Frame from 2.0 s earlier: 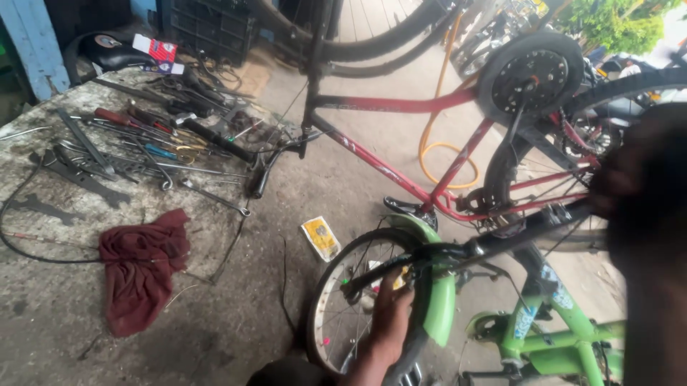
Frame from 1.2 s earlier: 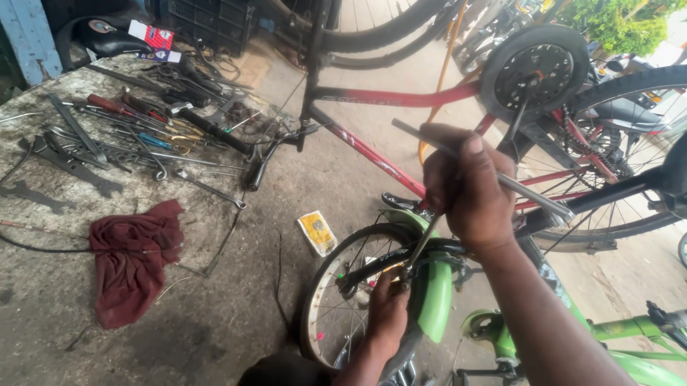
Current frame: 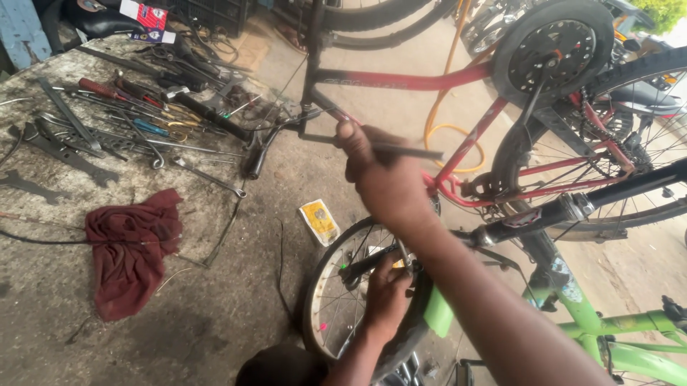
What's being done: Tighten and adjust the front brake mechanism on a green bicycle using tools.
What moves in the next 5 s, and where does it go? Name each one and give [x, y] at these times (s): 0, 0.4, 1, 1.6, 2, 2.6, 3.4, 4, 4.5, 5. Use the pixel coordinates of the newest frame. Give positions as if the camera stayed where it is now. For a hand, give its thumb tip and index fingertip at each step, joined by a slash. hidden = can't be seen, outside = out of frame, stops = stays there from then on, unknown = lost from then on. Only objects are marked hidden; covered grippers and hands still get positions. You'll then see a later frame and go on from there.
T-handle socket wrench: [384, 188] [342, 230] [332, 217] [330, 223] [326, 228] [321, 233] [340, 279] [333, 252] [313, 267] [337, 265]
left hand: [407, 271]/[409, 253] [409, 259]/[413, 259] [408, 264]/[403, 264] [410, 277]/[403, 268] [416, 280]/[397, 275] [420, 282]/[401, 276] [421, 285]/[415, 281] [407, 291]/[401, 265] [421, 285]/[413, 266] [418, 285]/[410, 264]
right hand: [340, 124]/[336, 157] [258, 192]/[283, 197] [270, 222]/[272, 174] [263, 209]/[282, 198] unknown

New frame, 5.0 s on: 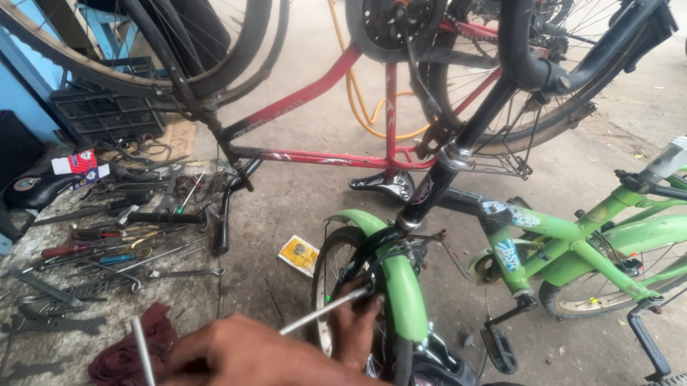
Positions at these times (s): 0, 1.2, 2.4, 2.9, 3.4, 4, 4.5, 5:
T-handle socket wrench: [274, 335] [275, 341] outside outside hidden hidden hidden hidden
small black brake pad: hidden hidden [343, 304] [321, 311] [349, 310] [402, 344] stops
left hand: [379, 298]/[367, 280] [376, 299]/[369, 281] [344, 299]/[340, 303] [330, 305]/[327, 303] [353, 316]/[350, 306] [396, 358]/[405, 335] [393, 353]/[395, 334] [390, 350]/[392, 334]
right hand: [175, 384]/[182, 379] outside/[208, 361] outside unknown

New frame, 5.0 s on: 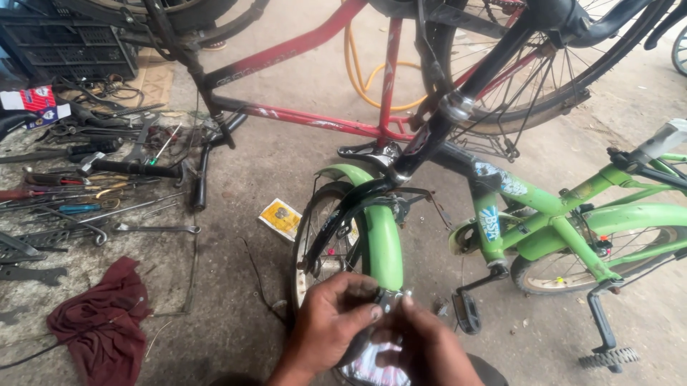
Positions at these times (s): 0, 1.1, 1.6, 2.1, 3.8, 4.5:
small black brake pad: [388, 303] [320, 268] [338, 252] [337, 246] [330, 243] [325, 245]
left hand: [376, 309]/[379, 295] [317, 272]/[314, 257] [340, 261]/[339, 243] [337, 257]/[337, 239] [330, 252]/[330, 236] [320, 249]/[326, 234]

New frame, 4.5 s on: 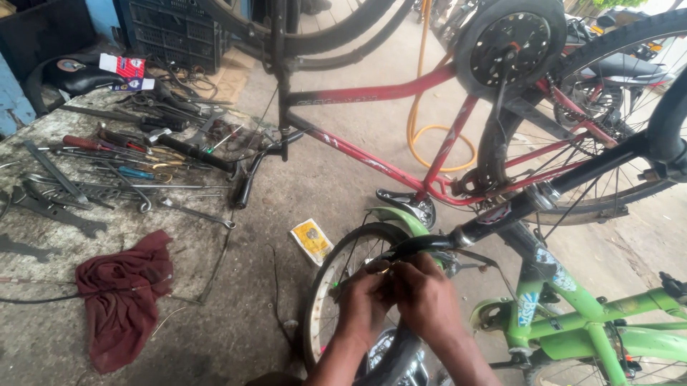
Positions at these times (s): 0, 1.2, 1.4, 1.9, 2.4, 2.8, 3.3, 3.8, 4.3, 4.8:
small black brake pad: [386, 271] [381, 274] [383, 273] [379, 270] [384, 269] [392, 275] [391, 276] [396, 281] stops
left hand: [378, 274]/[386, 262] [372, 268]/[383, 268] [371, 268]/[384, 268] [364, 265]/[384, 267] [363, 264]/[382, 269] [365, 266]/[385, 271] [364, 267]/[385, 267] [378, 277]/[387, 267] [397, 294]/[395, 274] [398, 293]/[395, 272]
right hand: [398, 284]/[392, 266] [382, 287]/[383, 274] [384, 286]/[382, 276] [390, 277]/[396, 284] [390, 279]/[383, 263] [400, 295]/[403, 266] [386, 311]/[389, 270] [409, 302]/[409, 294] [473, 315]/[468, 318] [456, 322]/[449, 321]

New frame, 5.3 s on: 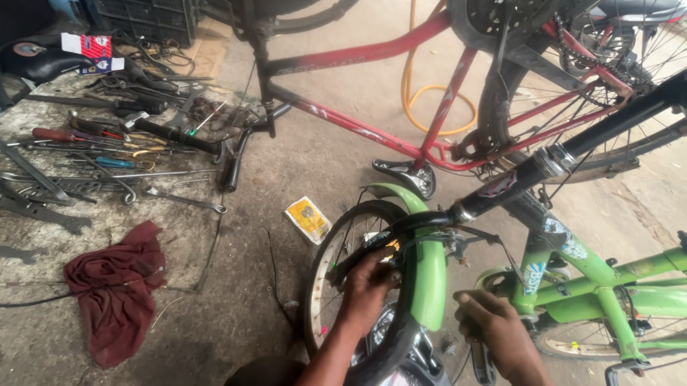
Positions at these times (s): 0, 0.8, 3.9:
left hand: [399, 276]/[396, 250] [404, 284]/[399, 256] [402, 296]/[403, 269]
right hand: [463, 299]/[452, 298] [501, 297]/[493, 294] unknown

